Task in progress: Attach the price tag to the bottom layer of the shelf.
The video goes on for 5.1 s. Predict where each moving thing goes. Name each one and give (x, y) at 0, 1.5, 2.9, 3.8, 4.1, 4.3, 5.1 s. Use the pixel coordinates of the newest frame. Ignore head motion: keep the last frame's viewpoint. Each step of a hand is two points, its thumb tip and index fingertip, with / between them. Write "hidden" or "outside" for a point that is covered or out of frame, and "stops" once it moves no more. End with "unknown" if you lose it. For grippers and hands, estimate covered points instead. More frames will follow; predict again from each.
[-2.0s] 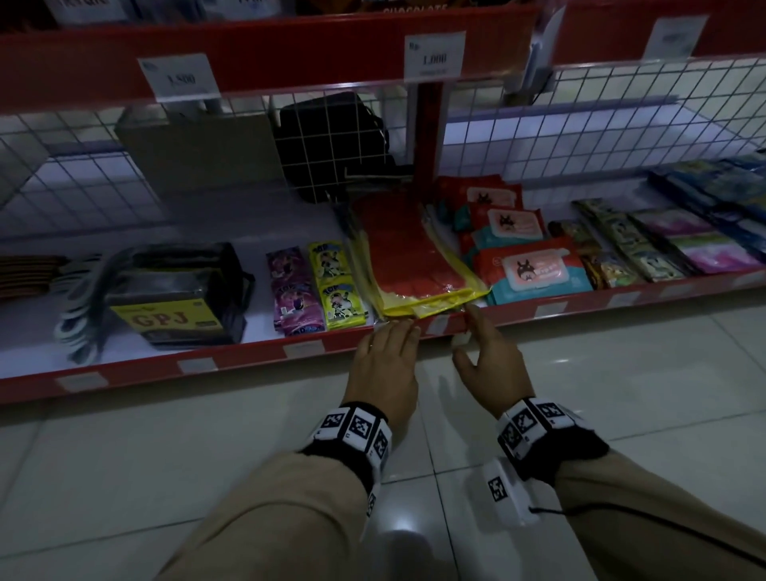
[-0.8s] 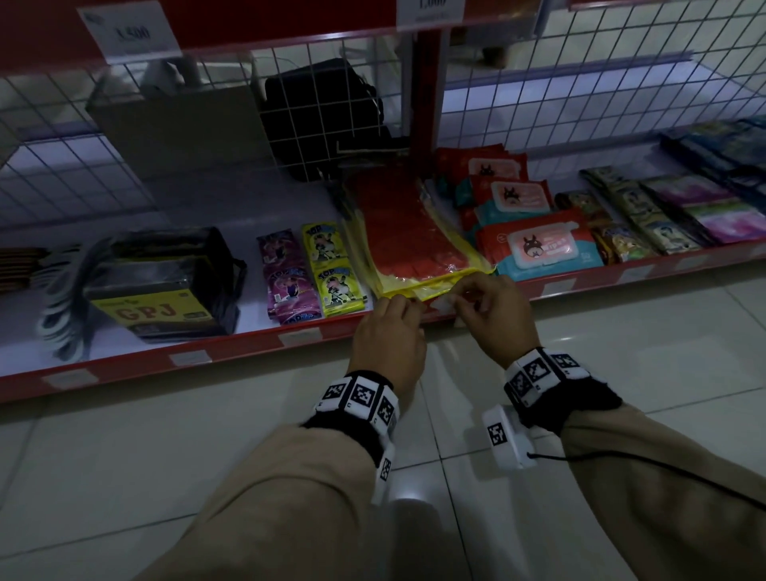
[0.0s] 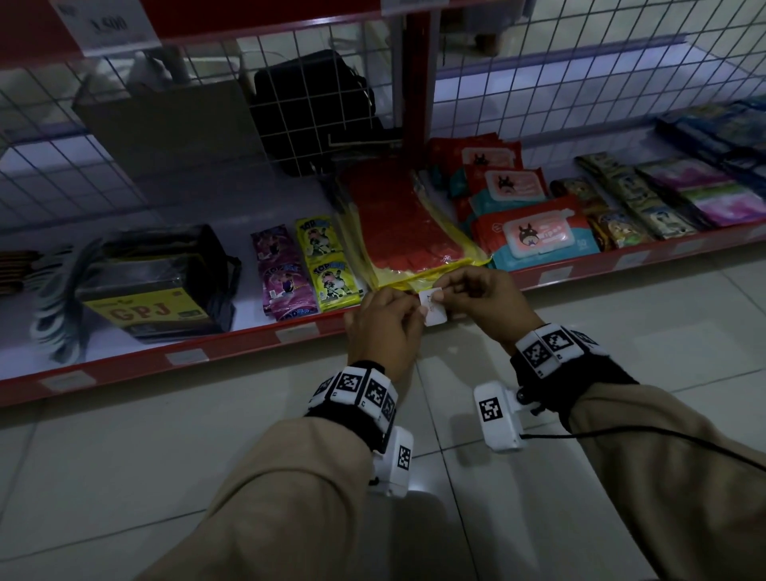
left hand: (422, 304)/(420, 308) (425, 316)/(417, 297) (418, 314)/(421, 298) (351, 346)/(357, 309) (351, 348)/(357, 315) (352, 344)/(360, 316) (359, 315)/(360, 302)
right hand: (438, 295)/(439, 289) (447, 295)/(435, 284) (466, 308)/(458, 298) (425, 334)/(417, 306) (413, 321)/(409, 299) (399, 316)/(394, 297) (374, 307)/(372, 291)

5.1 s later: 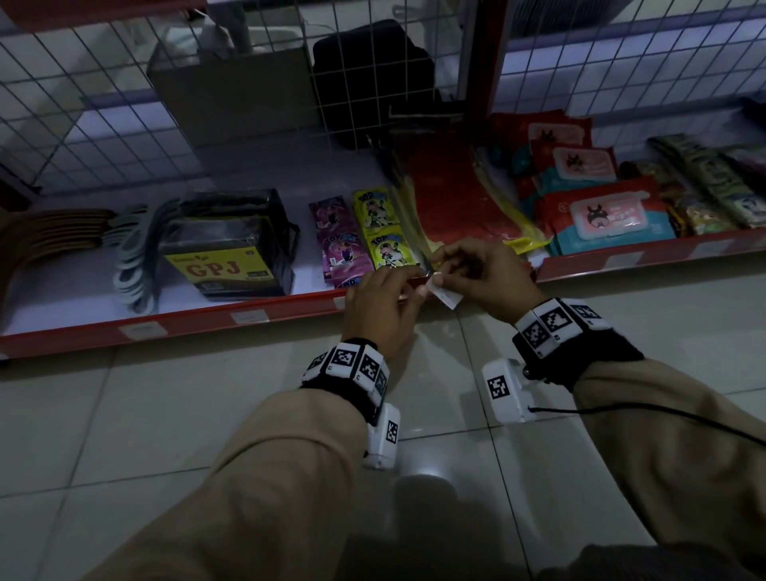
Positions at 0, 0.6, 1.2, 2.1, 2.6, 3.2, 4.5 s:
small white price tag: (444, 291) (431, 288) (403, 284) (408, 295) (409, 296) (409, 294) hidden
left hand: (421, 286)/(420, 273) (413, 292)/(412, 286) (392, 301)/(390, 282) (395, 297)/(391, 290) (393, 299)/(390, 289) (381, 310)/(390, 284) outside
right hand: (437, 279)/(435, 262) (443, 282)/(438, 275) (426, 281)/(420, 276) (434, 297)/(428, 286) (436, 292)/(431, 285) (451, 299)/(440, 287) outside

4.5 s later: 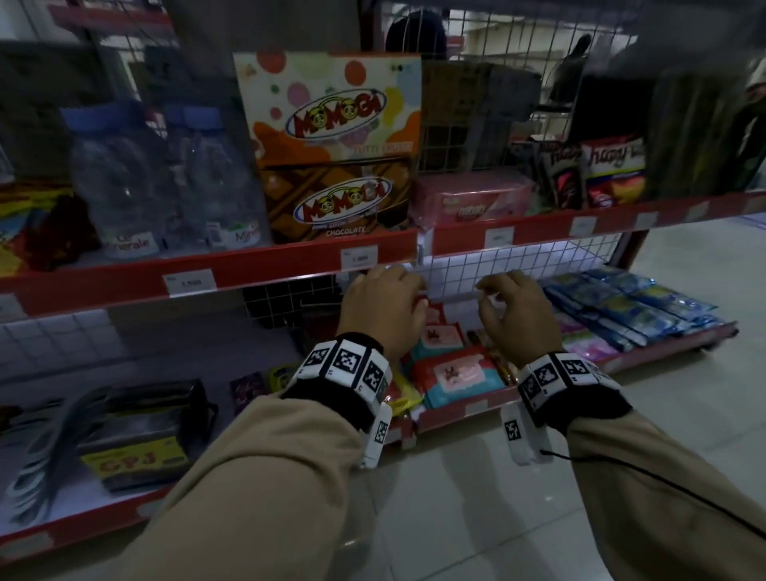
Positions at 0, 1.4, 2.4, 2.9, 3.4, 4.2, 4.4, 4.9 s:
white 5.000 price tag: (499, 237) (499, 237) (505, 236) (502, 193) (510, 205) (513, 228) (509, 234) (513, 238)
left hand: (429, 293)/(427, 280) (492, 245)/(491, 222) (494, 245)/(486, 228) (494, 205)/(478, 204) (489, 217)/(482, 215) (487, 233)/(474, 231) stops
right hand: (487, 295)/(484, 285) (518, 240)/(533, 224) (508, 231)/(508, 225) (497, 212)/(496, 191) (512, 198)/(505, 191) (510, 227)/(503, 217) (509, 234)/(505, 226) (510, 233)/(506, 230)

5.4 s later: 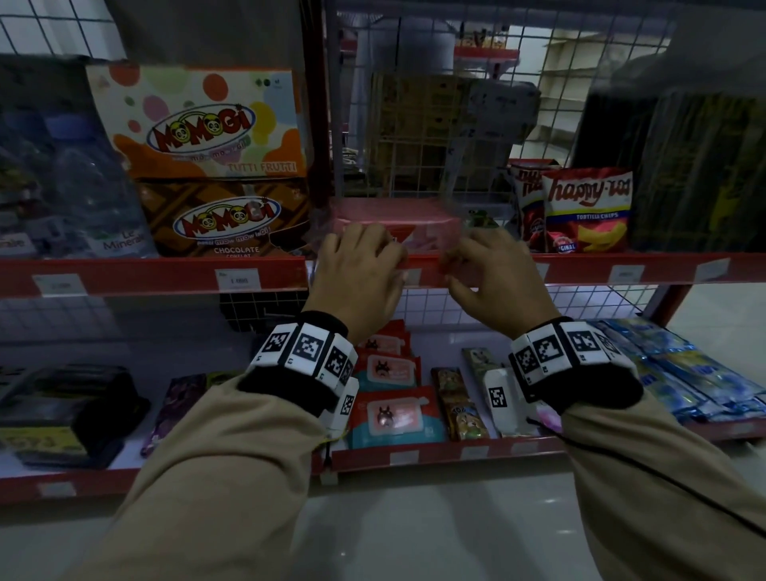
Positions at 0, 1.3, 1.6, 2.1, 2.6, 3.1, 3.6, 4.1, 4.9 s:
white 2.000 price tag: (542, 271) (530, 273) (526, 248) (516, 250) (512, 267) (510, 275) stops
left hand: (405, 275)/(397, 258) (496, 288)/(490, 266) (502, 271)/(488, 247) (490, 267)/(488, 258) (495, 279)/(492, 266) (489, 280)/(490, 267) (487, 281)/(491, 267) (486, 284)/(485, 261) (468, 422)/(474, 380)
right hand: (453, 280)/(451, 262) (523, 272)/(521, 264) (531, 254)/(537, 236) (539, 246)/(529, 242) (532, 263)/(524, 257) (531, 271)/(525, 263) (534, 269)/(524, 262) (544, 274)/(535, 260) (504, 425)/(494, 408)

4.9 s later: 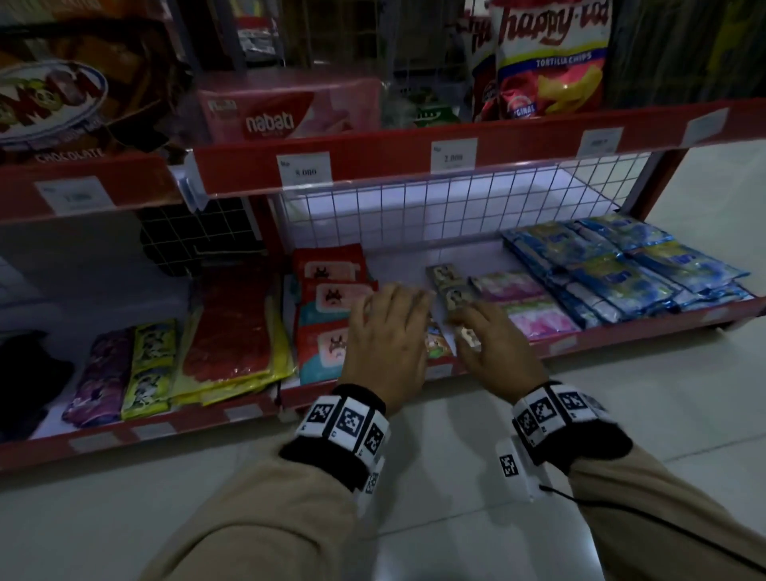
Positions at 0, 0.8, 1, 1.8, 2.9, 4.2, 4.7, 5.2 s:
left hand: (418, 342)/(422, 295) (403, 394)/(404, 361) (405, 394)/(403, 361) (413, 395)/(418, 365) (418, 392)/(417, 366) (420, 375)/(420, 360) (410, 383)/(421, 361) (408, 387)/(420, 363)
right hand: (462, 340)/(450, 323) (459, 396)/(443, 366) (459, 402)/(444, 368) (450, 389)/(443, 365) (445, 369)/(441, 365) (458, 371)/(449, 357) (459, 370)/(455, 364) (460, 373)/(454, 366)

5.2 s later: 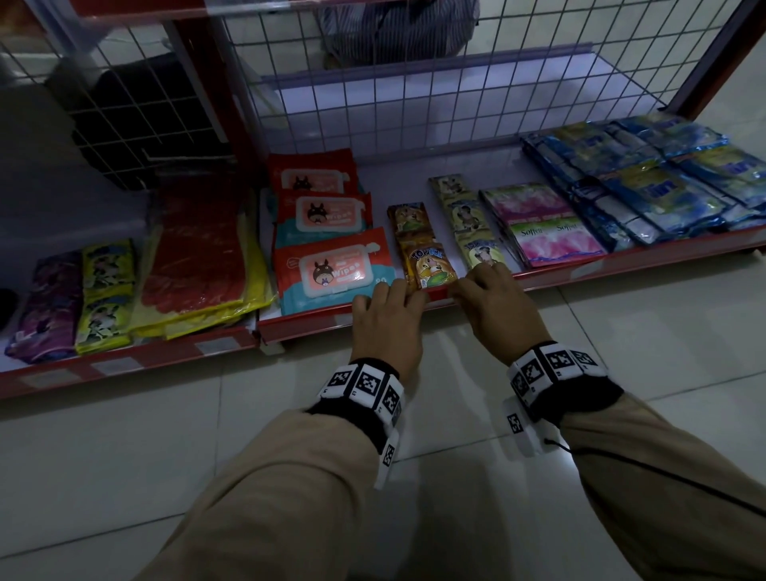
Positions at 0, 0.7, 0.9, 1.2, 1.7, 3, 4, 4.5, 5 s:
small white price tag: (343, 319) (343, 319) (343, 319) (343, 319) (333, 324) (324, 323) (323, 318) (323, 328) (324, 330)
left hand: (406, 318)/(420, 292) (341, 348)/(353, 307) (335, 361)/(344, 319) (332, 343)/(336, 313) (330, 345)/(334, 316) (330, 319)/(327, 318) (324, 323)/(321, 314) stops
right hand: (467, 303)/(460, 294) (408, 334)/(406, 301) (390, 350)/(386, 308) (395, 335)/(383, 308) (381, 333)/(368, 312) (352, 315)/(344, 286) (362, 315)/(356, 302) (356, 316)/(357, 309) (365, 319)/(361, 311)

